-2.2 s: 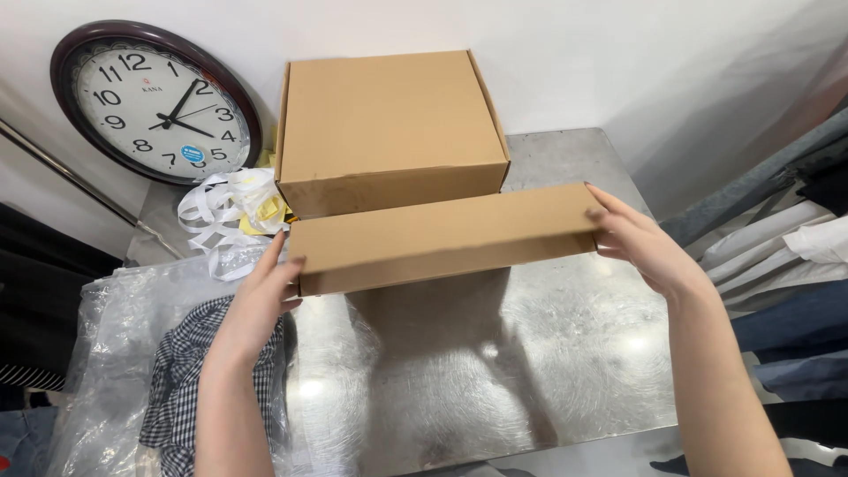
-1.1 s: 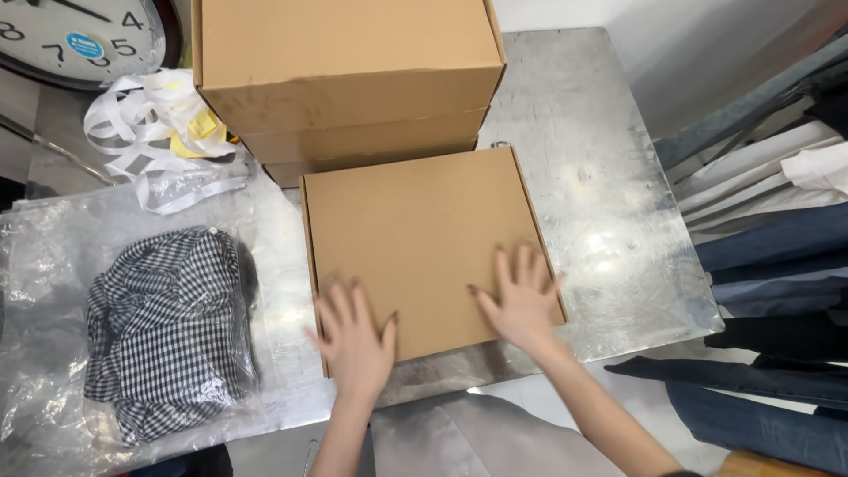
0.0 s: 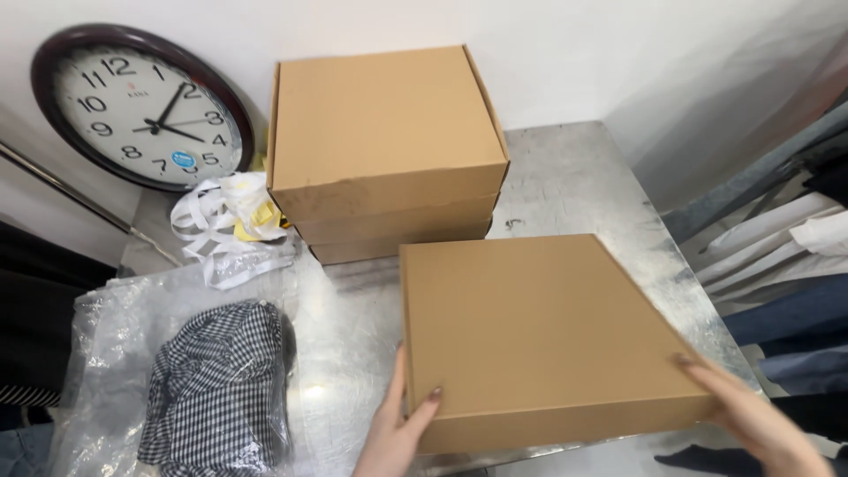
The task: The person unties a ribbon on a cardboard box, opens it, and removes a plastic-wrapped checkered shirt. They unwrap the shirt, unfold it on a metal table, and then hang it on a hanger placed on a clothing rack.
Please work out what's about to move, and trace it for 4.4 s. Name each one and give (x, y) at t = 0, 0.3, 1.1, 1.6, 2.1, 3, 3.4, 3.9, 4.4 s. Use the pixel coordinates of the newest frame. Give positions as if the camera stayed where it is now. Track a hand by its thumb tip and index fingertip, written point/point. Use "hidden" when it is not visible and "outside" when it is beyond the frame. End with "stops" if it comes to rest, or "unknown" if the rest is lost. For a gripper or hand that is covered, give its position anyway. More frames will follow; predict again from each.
flat brown cardboard box: (537, 338) (630, 280) (407, 125) (380, 91) (369, 119) stops
black-and-white checkered shirt: (216, 391) (216, 391) (216, 391) (216, 391) (216, 391) (189, 408) (221, 389) (278, 369) (375, 328)
clear plastic zip bag: (223, 392) (223, 392) (223, 392) (223, 392) (223, 392) (174, 425) (203, 401) (248, 381) (357, 345)
left hand: (438, 389)/(399, 343) (487, 345)/(446, 282) (281, 162)/(254, 144) (312, 176)/(257, 125) (255, 202)/(185, 177) (182, 433)/(152, 456) (216, 407)/(197, 430) (269, 384)/(266, 388) (340, 358)/(360, 359)
right hand: (687, 368)/(668, 354) (810, 355)/(792, 339) (560, 120)/(569, 101) (486, 116)/(519, 78) (472, 145)/(504, 103) (247, 399)/(263, 396) (303, 365)/(304, 365) (315, 368)/(317, 360) (350, 366)/(355, 366)

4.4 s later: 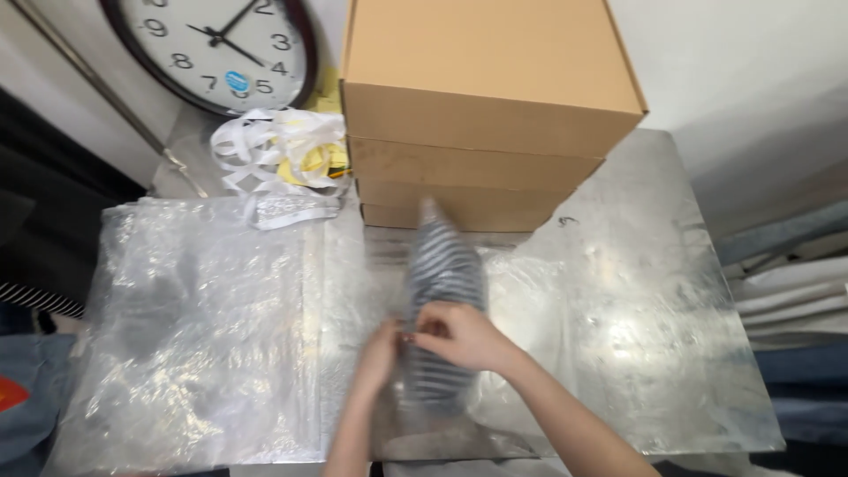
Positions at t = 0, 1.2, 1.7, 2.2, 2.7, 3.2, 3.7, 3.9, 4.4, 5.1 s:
black-and-white checkered shirt: (444, 302) (394, 305) stops
clear plastic zip bag: (450, 321) (493, 326) (494, 329) (498, 327) (497, 327) (496, 327) (498, 326) (499, 326) (503, 324) (528, 311)
left hand: (390, 323)/(406, 327) (464, 348)/(453, 310) (463, 349)/(452, 311) (464, 348)/(453, 310) (466, 347)/(454, 309) (467, 347)/(455, 309) (467, 347)/(455, 309) (467, 347)/(454, 309) (467, 345)/(455, 308) (564, 264)/(560, 262)
right hand: (419, 337)/(423, 338) (561, 333)/(568, 330) (556, 329)/(567, 327) (560, 320)/(571, 319) (556, 312)/(563, 314) (556, 310)/(563, 310) (563, 306)/(570, 306) (563, 298)/(568, 301) (565, 291)/(577, 301) (576, 256)/(574, 255)

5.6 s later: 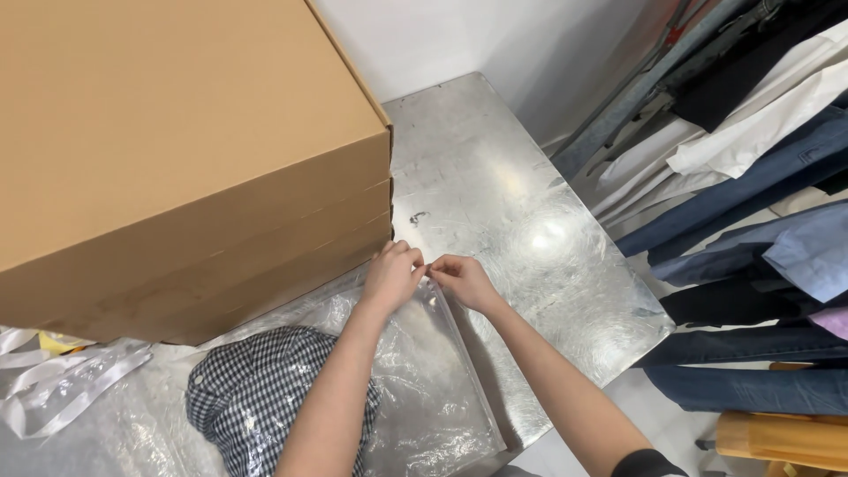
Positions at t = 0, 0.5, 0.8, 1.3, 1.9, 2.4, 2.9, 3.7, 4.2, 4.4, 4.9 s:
clear plastic zip bag: (371, 384) (371, 382) (373, 379) (379, 385) (376, 396) (378, 402) (380, 408) (379, 413) (382, 419) (379, 427) (371, 436)
left hand: (423, 267)/(419, 270) (425, 266)/(418, 272) (419, 259)/(413, 267) (401, 250)/(398, 257) (486, 345)/(461, 358) (466, 345)/(464, 357) (464, 345)/(458, 360) (470, 384)/(455, 384) (479, 389)/(471, 392) (479, 411)/(473, 417) (213, 470)/outside
right hand: (431, 275)/(427, 271) (433, 280)/(429, 280) (445, 311)/(441, 311) (504, 396)/(502, 399) (507, 409)/(509, 411) (517, 426)/(517, 430) (522, 436)/(524, 440) (512, 441)/(513, 444) (467, 371)/(452, 360) (434, 375)/(421, 358) (361, 391)/(357, 362)

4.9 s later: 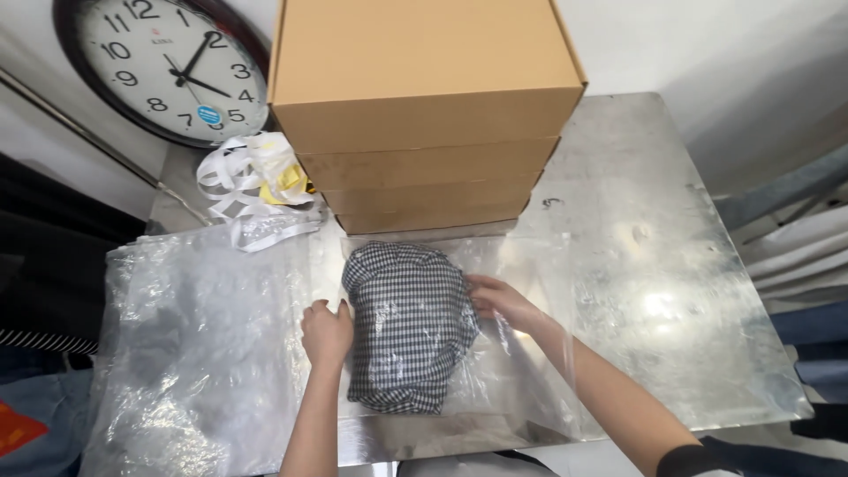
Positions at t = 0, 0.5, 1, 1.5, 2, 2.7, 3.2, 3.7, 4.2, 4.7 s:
black-and-white checkered shirt: (408, 327) (403, 327) (393, 330) (431, 313) (572, 291) (613, 286) stops
clear plastic zip bag: (457, 338) (449, 338) (444, 341) (447, 329) (407, 313) (406, 308) (389, 345) (204, 382) (175, 381) (191, 379)
left hand: (342, 303)/(327, 306) (343, 303)/(344, 307) (348, 306)/(353, 308) (326, 303)/(332, 308) (277, 300)/(286, 307) (284, 308)/(265, 313) (278, 356)/(281, 361) outside (183, 472)/(191, 474) outside/(185, 469)
right hand: (466, 295)/(465, 279) (421, 279)/(437, 276) (385, 300)/(415, 274) (435, 286)/(456, 261) (610, 276)/(614, 266) (541, 279)/(559, 246) (483, 315)/(489, 316) (299, 284)/(315, 288) (196, 268)/(206, 219) (276, 293)/(299, 263)

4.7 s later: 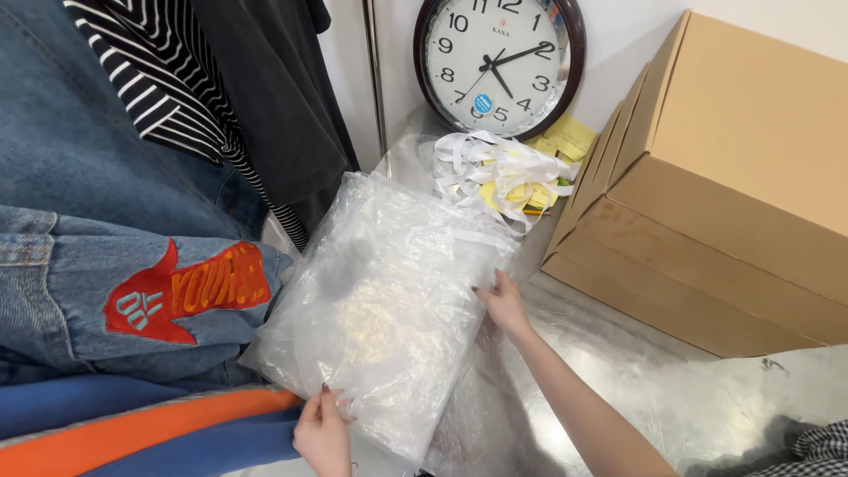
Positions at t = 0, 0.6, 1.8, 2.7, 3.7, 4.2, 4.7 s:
black-and-white checkered shirt: (811, 453) (811, 453) outside outside outside outside (759, 461)
clear plastic zip bag: (395, 325) (754, 404) stops
left hand: (324, 389)/(342, 393) (444, 380)/(414, 355) outside (647, 454)/(624, 431) (653, 453)/(667, 445) (560, 331)/(558, 328) (523, 346)/(490, 331)
right hand: (476, 288)/(497, 270) (545, 336)/(546, 314) outside outside outside outside outside

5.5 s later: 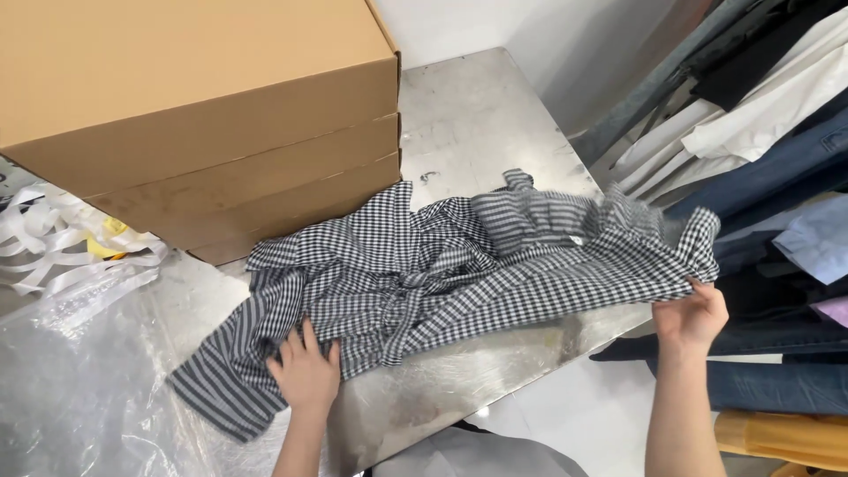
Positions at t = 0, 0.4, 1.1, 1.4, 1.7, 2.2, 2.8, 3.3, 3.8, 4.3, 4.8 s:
black-and-white checkered shirt: (424, 278) (420, 309) (425, 308) (414, 314) (415, 311) (402, 313) (410, 313) (418, 306) (419, 295) (427, 297) (409, 304)
left hand: (337, 343)/(305, 321) (327, 382)/(298, 388) (300, 291)/(300, 289) (186, 312)/(187, 305) (226, 347)/(187, 343) (440, 333)/(437, 275) (296, 325)/(260, 310) (419, 280)/(421, 255) (386, 261)/(364, 242) (377, 263)/(357, 240) (365, 303)/(340, 272)
right hand: (690, 283)/(688, 254) (637, 290)/(664, 295) (508, 320)/(504, 306) (507, 294)/(508, 290) (503, 252)/(502, 247) (473, 245)/(471, 234) (520, 320)/(510, 297) (553, 309)/(546, 288) (600, 330)/(602, 328) (631, 358)/(631, 358) (539, 250)/(547, 246)

